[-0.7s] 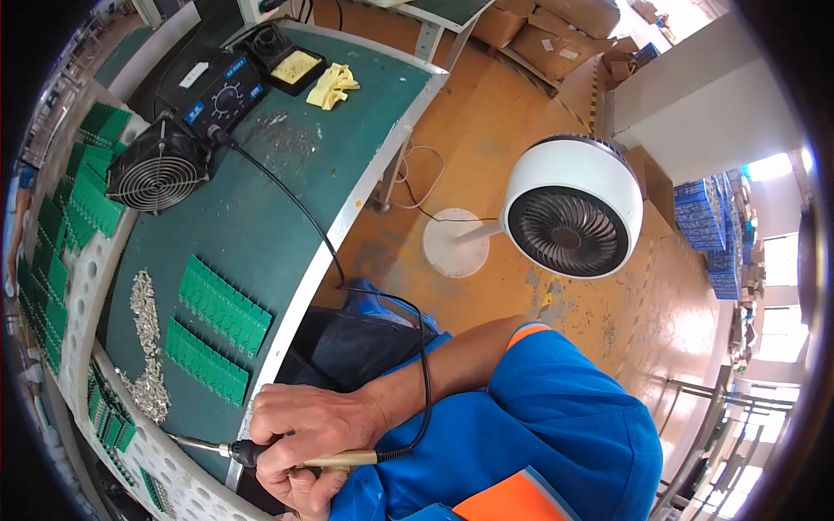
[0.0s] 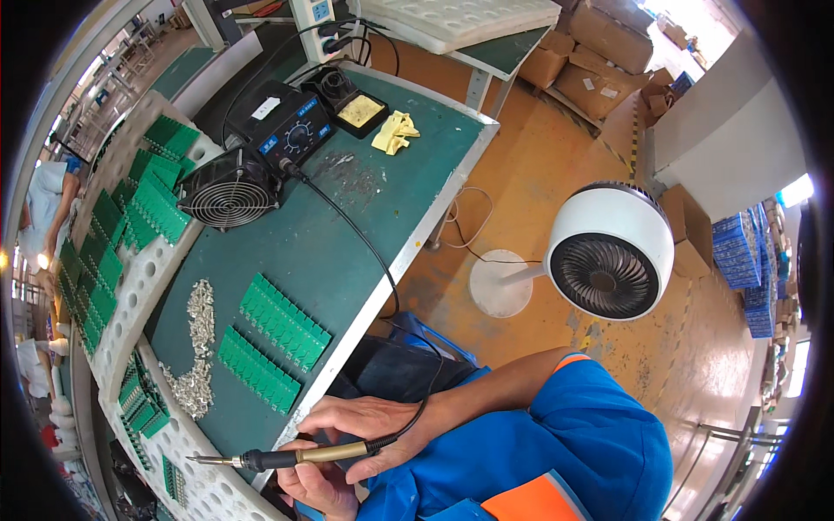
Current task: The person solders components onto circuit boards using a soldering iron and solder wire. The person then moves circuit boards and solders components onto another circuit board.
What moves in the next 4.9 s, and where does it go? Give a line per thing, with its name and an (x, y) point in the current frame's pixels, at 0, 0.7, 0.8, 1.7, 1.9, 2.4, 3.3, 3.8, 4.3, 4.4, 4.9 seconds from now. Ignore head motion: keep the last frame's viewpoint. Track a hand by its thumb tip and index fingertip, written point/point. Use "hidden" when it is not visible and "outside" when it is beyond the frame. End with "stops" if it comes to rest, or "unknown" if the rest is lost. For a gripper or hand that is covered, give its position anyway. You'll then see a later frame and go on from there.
soldering iron with beige and black handle: (284, 458) (273, 458) (276, 459) (281, 457) (284, 444) (293, 415) (268, 387) (298, 396) (291, 385) (294, 395) (301, 389)
thin solder wire: hidden hidden hidden hidden hidden hidden (287, 422) (313, 416) (272, 417) (268, 413) (271, 409)
left hand: (288, 460)/(304, 447) (274, 461)/(280, 441) (276, 463)/(282, 441) (290, 459)/(294, 441) (299, 446)/(312, 431) (320, 421)/(336, 419) (290, 431)/(307, 427) (322, 418)/(321, 413) (276, 427)/(269, 427) stops
right hand: (357, 483)/(305, 430) (396, 478)/(390, 478) (396, 480)/(392, 478) (410, 457)/(409, 446) (383, 469)/(349, 438) (327, 463)/(276, 418) (287, 420)/(266, 404) (314, 417)/(291, 416) (314, 424)/(294, 393) (314, 424)/(296, 386) (301, 411)/(298, 388)

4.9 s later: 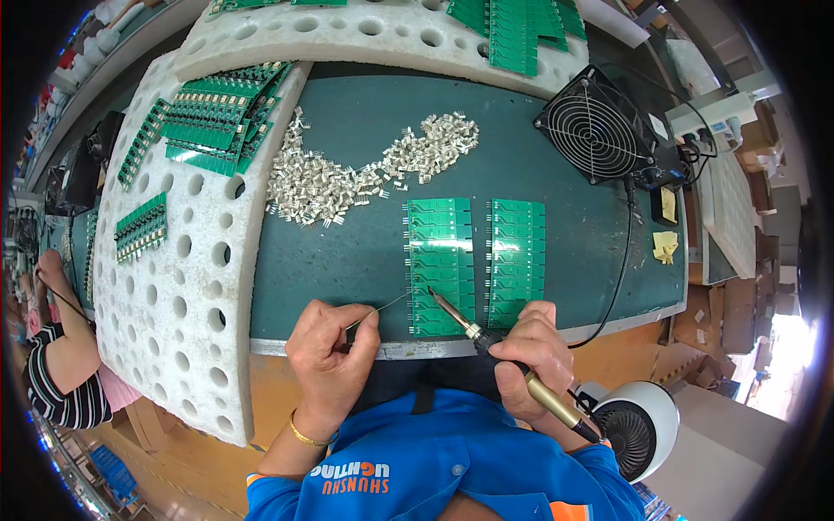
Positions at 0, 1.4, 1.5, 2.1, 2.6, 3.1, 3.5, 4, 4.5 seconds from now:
soldering iron with beige and black handle: (506, 354) (487, 358) (488, 358) (485, 359) (480, 365) (476, 369) (471, 373) (469, 375) (481, 367)
right hand: (480, 372)/(495, 348) (454, 379)/(473, 346) (453, 379)/(473, 346) (453, 383)/(472, 347) (452, 400)/(465, 354) (445, 409)/(457, 363) (439, 415)/(453, 365) (439, 416)/(453, 369) (452, 387)/(465, 354)

